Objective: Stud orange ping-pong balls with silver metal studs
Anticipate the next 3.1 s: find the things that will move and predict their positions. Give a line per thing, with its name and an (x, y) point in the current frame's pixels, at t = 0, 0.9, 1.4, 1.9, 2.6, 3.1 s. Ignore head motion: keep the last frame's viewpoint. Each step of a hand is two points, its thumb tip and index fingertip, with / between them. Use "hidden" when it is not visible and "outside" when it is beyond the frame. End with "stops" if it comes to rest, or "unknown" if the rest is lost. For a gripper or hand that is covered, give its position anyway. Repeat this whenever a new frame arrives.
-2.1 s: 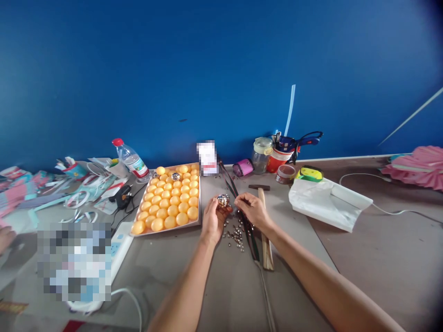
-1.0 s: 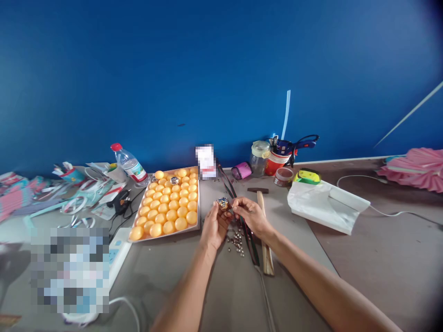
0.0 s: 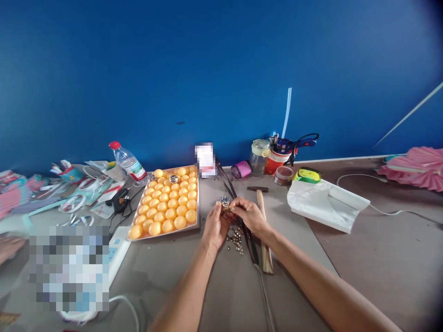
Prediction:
left hand: (221, 202)/(227, 204) (224, 202)/(227, 206) (220, 200)/(224, 204) (212, 200)/(218, 203) (212, 200)/(219, 201) (214, 200)/(218, 196)

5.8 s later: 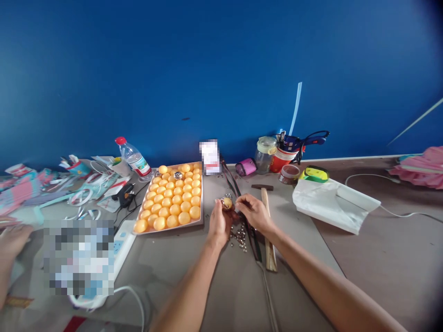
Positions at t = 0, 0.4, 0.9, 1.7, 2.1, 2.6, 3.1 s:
orange ping-pong ball with silver studs: (227, 203) (222, 202) (222, 202) (217, 201) (218, 200) (219, 202) (222, 202)
left hand: (217, 197)/(229, 203) (214, 196)/(226, 201) (215, 196)/(226, 199) (210, 195)/(220, 197) (211, 195)/(221, 198) (213, 194)/(222, 200) (216, 194)/(225, 200)
right hand: (237, 204)/(236, 205) (235, 213)/(234, 213) (237, 212)/(233, 206) (236, 213)/(235, 214) (236, 211)/(234, 211) (239, 203)/(237, 206) (235, 205)/(237, 203)

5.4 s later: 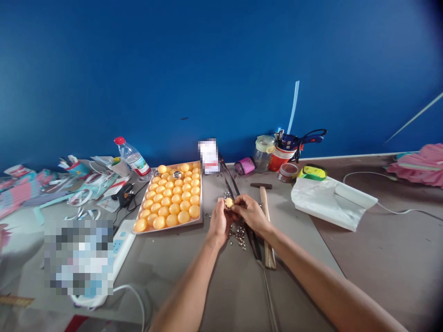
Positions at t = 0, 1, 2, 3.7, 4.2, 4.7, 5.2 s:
orange ping-pong ball with silver studs: (228, 203) (219, 200) (221, 200) (230, 205) (223, 202) stops
right hand: (232, 204)/(236, 204) (239, 209)/(238, 210) (238, 200)/(238, 202) (235, 202)/(239, 204) (235, 212)/(234, 211) (238, 211)/(238, 209) (238, 199)/(236, 201)

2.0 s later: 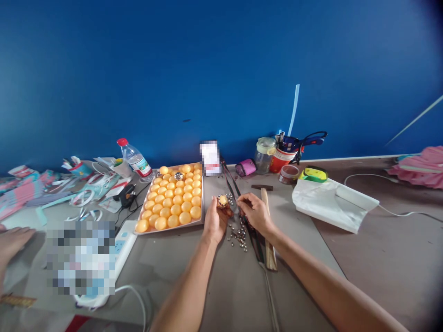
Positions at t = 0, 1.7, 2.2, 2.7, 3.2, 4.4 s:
orange ping-pong ball with silver studs: (222, 201) (231, 206) (224, 203) (226, 202) (224, 203) (232, 207)
left hand: (217, 194)/(225, 199) (223, 198)/(233, 205) (217, 195)/(229, 200) stops
right hand: (239, 202)/(239, 203) (236, 203)/(240, 205) (236, 214)/(235, 212) (239, 212)/(239, 210) (239, 200)/(237, 202) (238, 200)/(240, 203)

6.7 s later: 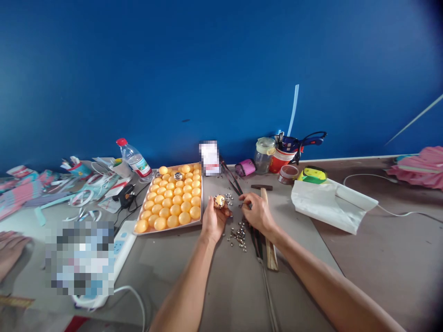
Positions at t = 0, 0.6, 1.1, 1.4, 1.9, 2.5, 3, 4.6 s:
orange ping-pong ball with silver studs: (219, 201) (226, 202) (229, 206) (230, 208) (222, 202) (224, 202) (226, 203) (230, 206)
left hand: (213, 195)/(224, 199) (220, 197)/(230, 202) (223, 201)/(228, 202) (228, 202)/(231, 202) (213, 197)/(223, 202) unknown
right hand: (245, 206)/(243, 208) (233, 205)/(233, 203) (233, 209)/(233, 211) (233, 209)/(234, 212) (236, 210)/(229, 200) (243, 204)/(238, 203) (238, 205)/(234, 203) (233, 207)/(237, 206)

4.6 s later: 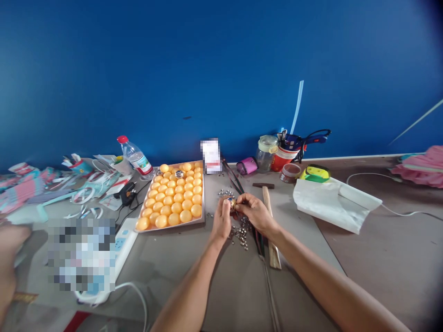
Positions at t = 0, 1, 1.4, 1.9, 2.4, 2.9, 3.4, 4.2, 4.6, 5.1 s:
orange ping-pong ball with silver studs: (232, 205) (229, 202) (228, 201) (228, 203) (233, 207) (233, 207) (235, 207) (220, 200) (222, 200) (228, 204)

